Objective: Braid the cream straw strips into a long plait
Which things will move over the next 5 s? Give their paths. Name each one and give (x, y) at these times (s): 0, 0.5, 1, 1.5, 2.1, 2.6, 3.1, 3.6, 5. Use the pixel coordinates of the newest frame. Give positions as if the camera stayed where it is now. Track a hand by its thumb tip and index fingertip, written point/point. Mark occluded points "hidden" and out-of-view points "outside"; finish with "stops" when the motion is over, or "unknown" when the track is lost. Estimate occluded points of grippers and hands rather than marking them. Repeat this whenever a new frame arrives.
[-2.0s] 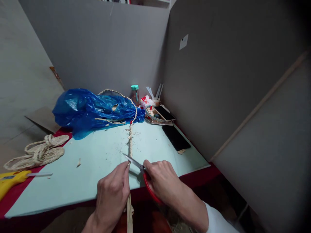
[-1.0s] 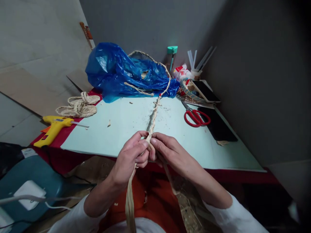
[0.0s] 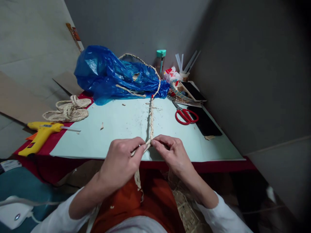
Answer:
left hand: (147, 146)/(146, 153) (160, 157)/(160, 161) (161, 143)/(159, 146) (161, 142)/(157, 145) (160, 144)/(160, 148) (155, 144)/(155, 143) (144, 153)/(144, 164) (151, 143)/(150, 141) (157, 142)/(152, 145)
right hand: (153, 141)/(152, 150) (154, 141)/(155, 150) (159, 141)/(159, 154) (161, 146)/(159, 155) (159, 164)/(150, 157) (153, 142)/(148, 142) (151, 143)/(153, 157) (157, 143)/(150, 150) (160, 148)/(164, 160)

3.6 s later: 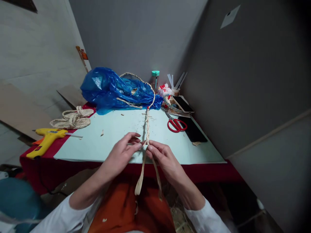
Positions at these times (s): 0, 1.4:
right hand: (149, 145)/(143, 152) (152, 151)/(155, 161)

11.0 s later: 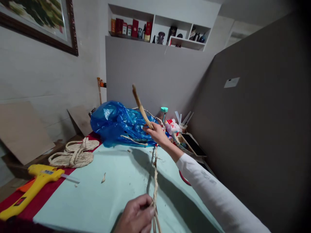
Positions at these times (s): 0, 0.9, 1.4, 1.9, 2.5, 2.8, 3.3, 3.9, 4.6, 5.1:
braided cream straw plait: (155, 172) (160, 179) (160, 179) (157, 178) (166, 161) (166, 162) (164, 166) (160, 175) (162, 173) (161, 176)
wide dried corn husk: (142, 110) (145, 197) (145, 199) (144, 202) (161, 214) (162, 216) (161, 217) (182, 219) (220, 163) (221, 185)
narrow corn husk strip: hidden hidden hidden hidden hidden hidden hidden (155, 215) (152, 205) (157, 213)
left hand: (158, 203)/(152, 213) (163, 224)/(160, 217) (162, 226)/(160, 215) (158, 223)/(157, 217) (159, 225)/(156, 226) (161, 225)/(155, 228) (160, 231)/(154, 232) (160, 226)/(155, 231) (160, 229)/(154, 229) (163, 231)/outside
right hand: (145, 129)/(144, 129) (168, 232)/outside (174, 224)/outside (178, 231)/(170, 228) (160, 219)/(157, 219) (161, 222)/(159, 224) (160, 227)/(156, 225) (193, 224)/(192, 232) (231, 177)/(227, 167) (195, 177)/(190, 168)

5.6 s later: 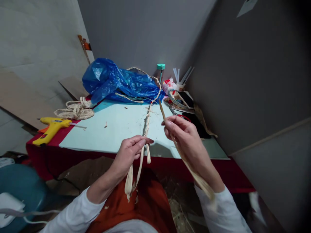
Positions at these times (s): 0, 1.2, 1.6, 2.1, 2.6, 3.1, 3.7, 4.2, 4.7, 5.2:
braided cream straw plait: (148, 118) (153, 118) (153, 118) (154, 118) (155, 118) (156, 118) (157, 118) (153, 119) stops
narrow corn husk strip: (181, 150) (159, 146) (192, 178) (189, 173) (162, 141) (197, 165) (192, 178) (160, 150) (174, 186) hidden
left hand: (148, 140)/(153, 142) (156, 142)/(156, 138) (155, 139)/(154, 137) (156, 140)/(155, 137) (157, 139)/(157, 139) (158, 140)/(159, 139) (161, 143)/(162, 140) (155, 141)/(155, 139) (152, 143)/(148, 132) (145, 143)/(147, 135)
right hand: (165, 123)/(163, 127) (161, 150)/(157, 149) (161, 155)/(154, 150) (157, 142)/(153, 147) (157, 140)/(155, 147) (161, 144)/(163, 149) (161, 151)/(157, 152) (155, 166)/(152, 154) (150, 142)/(146, 149) (150, 141)/(149, 153)

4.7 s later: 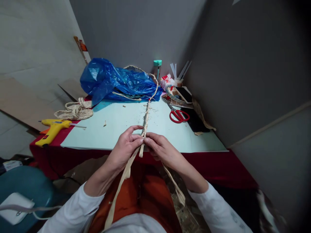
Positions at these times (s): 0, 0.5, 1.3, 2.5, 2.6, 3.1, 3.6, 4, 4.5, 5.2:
left hand: (149, 139)/(145, 129) (142, 139)/(144, 131) (144, 145)/(147, 150) (151, 143)/(154, 144) (149, 142)/(152, 143) (148, 145)/(150, 140) (143, 145)/(142, 157) (150, 159)/(150, 170) (151, 142)/(151, 143) (151, 147)/(153, 151)
right hand: (147, 138)/(143, 144) (146, 136)/(146, 149) (150, 137)/(147, 147) (151, 160)/(145, 158) (153, 157)/(149, 158) (147, 140)/(144, 137) (148, 143)/(144, 150) (147, 143)/(142, 148) (150, 146)/(141, 143) (151, 169)/(144, 160)

